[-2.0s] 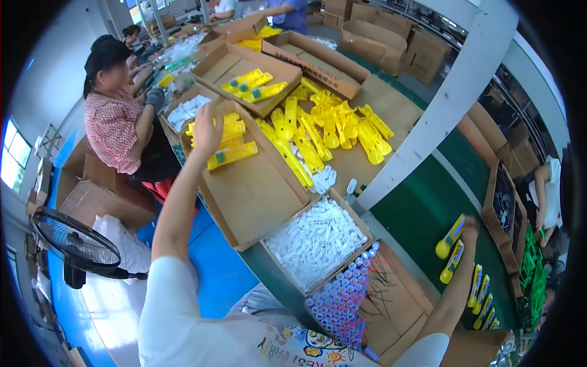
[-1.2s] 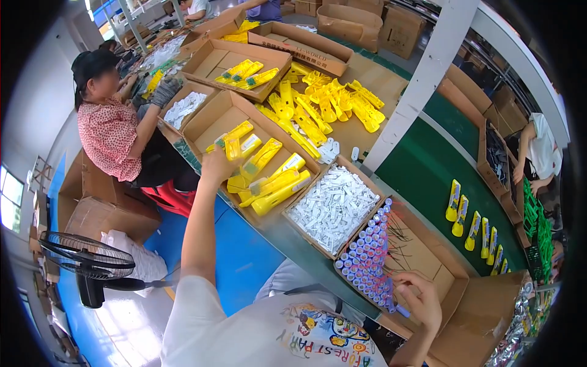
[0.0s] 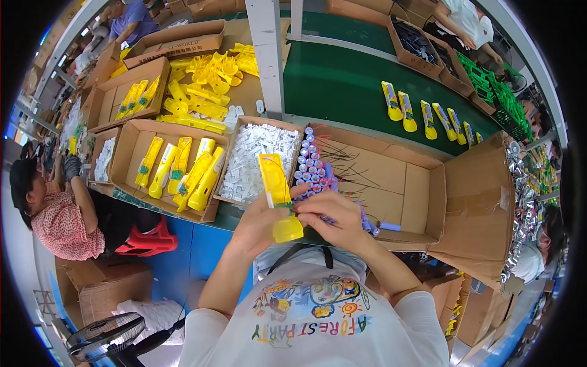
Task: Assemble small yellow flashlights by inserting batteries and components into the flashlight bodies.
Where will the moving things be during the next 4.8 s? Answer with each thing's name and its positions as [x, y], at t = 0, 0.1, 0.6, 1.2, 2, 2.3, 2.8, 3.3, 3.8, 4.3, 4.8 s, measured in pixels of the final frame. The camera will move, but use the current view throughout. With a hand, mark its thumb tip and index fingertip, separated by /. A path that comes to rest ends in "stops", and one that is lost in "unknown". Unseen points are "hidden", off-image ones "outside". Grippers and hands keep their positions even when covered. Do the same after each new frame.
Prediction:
yellow flashlight body: [279, 197] [276, 197] [286, 197] [297, 200] [232, 209] [243, 212] [240, 210] [255, 213] [266, 205] [395, 113] [395, 113]
yellow flashlight body: hidden hidden hidden hidden hidden hidden hidden hidden hidden [173, 158] [256, 184]
purple battery with wires: hidden hidden [330, 173] [299, 193] [221, 196] [234, 199] [231, 197] [249, 199] [264, 196] [391, 105] [391, 105]
left hand: [282, 206]/[293, 181] [283, 213]/[285, 180] [289, 209]/[286, 182] [307, 219]/[296, 186] [237, 207]/[234, 194] [247, 210]/[243, 195] [246, 209]/[242, 195] [262, 214]/[255, 197] [275, 212]/[272, 193] [188, 193]/[181, 175] [269, 194]/[266, 171]
right hand: [305, 216]/[303, 207] [308, 210]/[306, 203] [310, 203]/[317, 201] [297, 196]/[305, 197] [263, 180]/[255, 178] [261, 177]/[259, 172] [265, 181]/[260, 179] [268, 172]/[262, 167] [267, 175]/[266, 160] [392, 87]/[395, 83] [291, 200]/[286, 198]

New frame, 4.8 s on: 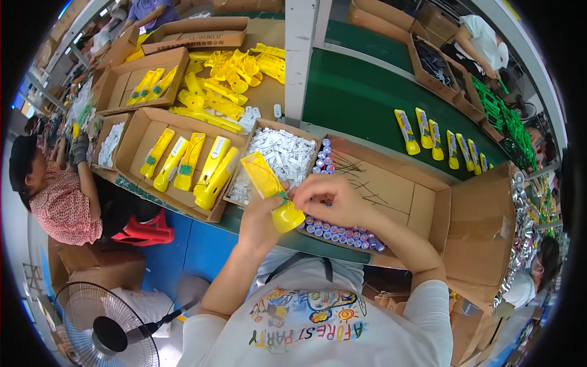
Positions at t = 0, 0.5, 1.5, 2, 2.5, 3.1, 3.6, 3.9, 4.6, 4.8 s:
yellow flashlight body: [271, 192] [283, 200] [233, 206] [239, 217] [259, 212] [400, 130] [405, 132] stops
yellow flashlight body: hidden hidden hidden hidden hidden [195, 162] [290, 201] [274, 201] [297, 211] [306, 219]
purple battery with wires: hidden hidden [224, 191] [230, 204] [257, 199] [402, 123] stops
left hand: [280, 201]/[278, 178] [287, 213]/[287, 189] [245, 213]/[241, 189] [248, 219]/[247, 194] [264, 206]/[269, 195] [205, 185]/[198, 173] [286, 202]/[304, 196] [280, 214]/[281, 188] [301, 223]/[297, 191] [313, 229]/[312, 202]
right hand: [302, 210]/[297, 208] [331, 191]/[330, 184] [267, 177]/[256, 171] [263, 169]/[261, 163] [265, 178]/[266, 167] [405, 103]/[401, 100] [281, 183]/[276, 157] [302, 219]/[292, 209] [337, 181]/[332, 172] [336, 199]/[328, 188]

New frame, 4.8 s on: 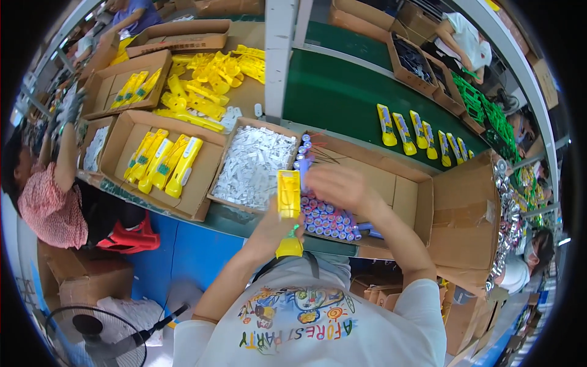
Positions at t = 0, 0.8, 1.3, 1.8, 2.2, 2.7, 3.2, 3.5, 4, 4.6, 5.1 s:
yellow flashlight body: [289, 213] [234, 205] [240, 210] [246, 207] [246, 207] [249, 201] [273, 198] [352, 111] [385, 122] stops
yellow flashlight body: [183, 167] [183, 167] [183, 167] [183, 167] [183, 167] [183, 167] [183, 167] [181, 165] [180, 173] [272, 184] [283, 189]
purple battery with wires: [304, 176] [216, 190] [221, 201] [227, 196] [226, 196] [234, 191] [264, 177] [357, 98] [381, 111] stops
small white plastic piece: hidden hidden hidden hidden [247, 147] [244, 170] [269, 160] hidden hidden hidden hidden
left hand: [296, 222]/[294, 196] [232, 212]/[232, 190] [239, 216]/[240, 193] [247, 211]/[248, 191] [244, 206]/[247, 188] [251, 198]/[250, 187] [275, 199]/[280, 184] [192, 174]/[188, 165] [181, 175]/[183, 162] [284, 200]/[271, 169] [280, 199]/[281, 176]
right hand: [317, 191]/[309, 181] [251, 166]/[247, 165] [257, 158]/[256, 158] [255, 161]/[252, 159] [247, 152]/[246, 150] [253, 170]/[254, 169] [278, 153]/[270, 158] [367, 86]/[361, 87] [332, 128]/[329, 123] [281, 197]/[286, 194] [289, 193]/[295, 197]

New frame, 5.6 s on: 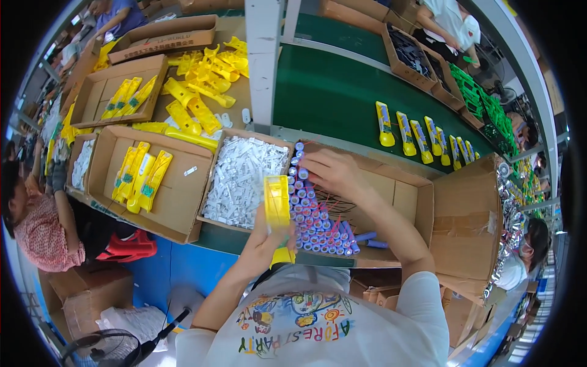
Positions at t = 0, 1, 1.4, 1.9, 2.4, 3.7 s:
yellow flashlight body: [384, 124] [384, 124] [384, 124] [384, 124] [384, 124] [317, 201]
yellow flashlight body: [279, 218] [230, 227] [258, 228] [265, 221] [307, 193] [353, 119]
purple battery with wires: [385, 117] [385, 117] [385, 117] [385, 117] hidden [327, 196]
purple battery with wires: hidden [221, 216] [256, 215] [267, 213] [314, 176] [357, 110]
small white plastic piece: hidden [243, 179] [249, 181] [264, 186] [315, 153] hidden
left hand: [284, 231]/[282, 201] [232, 234]/[228, 210] [258, 227]/[259, 205] [272, 228]/[268, 208] [306, 191]/[313, 183] [315, 190]/[317, 170]
right hand: [310, 179]/[301, 169] [249, 181]/[246, 176] [251, 187]/[249, 176] [272, 187]/[280, 178] [383, 124]/[380, 124] [332, 222]/[335, 217]

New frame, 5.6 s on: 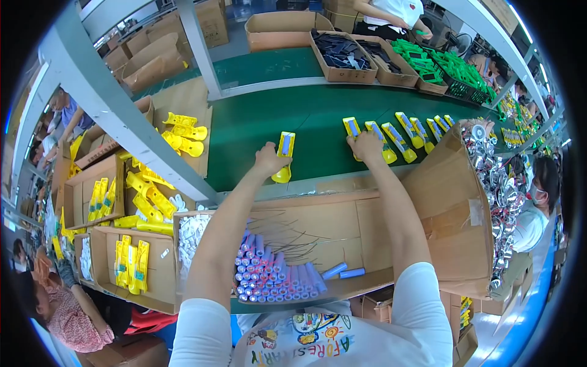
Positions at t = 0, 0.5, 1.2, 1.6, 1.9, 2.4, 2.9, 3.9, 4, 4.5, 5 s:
yellow flashlight body: [354, 136] [360, 155] stops
yellow flashlight body: [284, 156] [263, 233] [249, 266] [252, 269] [249, 269] [251, 270] [252, 238] [320, 168] stops
yellow flashlight body: hidden hidden hidden hidden hidden hidden hidden [147, 270] [147, 270] [121, 262] [224, 271]
purple battery with wires: [353, 128] [360, 143] [360, 143] [360, 143] [360, 143] [360, 143] [360, 143] hidden hidden hidden hidden
purple battery with wires: [286, 145] [255, 218] [242, 256] [244, 260] [239, 263] [243, 264] [249, 234] [314, 164] stops
left hand: [283, 157]/[272, 146] [258, 217]/[269, 199] [253, 245]/[249, 228] [254, 247]/[252, 230] [248, 245]/[241, 229] [256, 248]/[249, 230] [258, 251]/[246, 222] [145, 264]/[132, 255] [135, 267]/[121, 258] [136, 264]/[126, 260] [230, 287]/[219, 259]
right hand: [347, 137]/[363, 136] [290, 238]/[288, 231] [277, 263]/[277, 260] [282, 268]/[278, 266] [278, 269]/[280, 266] [278, 268]/[283, 268] [278, 251]/[281, 211] [303, 271]/[297, 266] [301, 273]/[297, 269] [300, 274]/[297, 269] [250, 285]/[243, 285]

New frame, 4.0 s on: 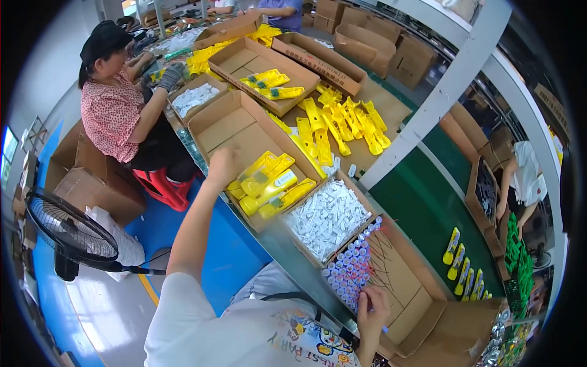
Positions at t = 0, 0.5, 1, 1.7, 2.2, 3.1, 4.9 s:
yellow flashlight body: [251, 171] [242, 141] [329, 244] [325, 264] [326, 274] [291, 234] [433, 264]
purple battery with wires: hidden hidden hidden hidden [344, 259] [296, 229] hidden
left hand: [240, 156]/[238, 137] [250, 157]/[246, 144] [333, 259]/[343, 234] [328, 277]/[343, 250] [332, 285]/[343, 260] [303, 240]/[301, 220] [286, 187]/[285, 177]
right hand: [365, 296]/[366, 291] [364, 295]/[366, 291] [351, 272]/[350, 268] [370, 256]/[371, 245] [334, 285]/[340, 264] [329, 239]/[329, 234] [434, 230]/[437, 222]

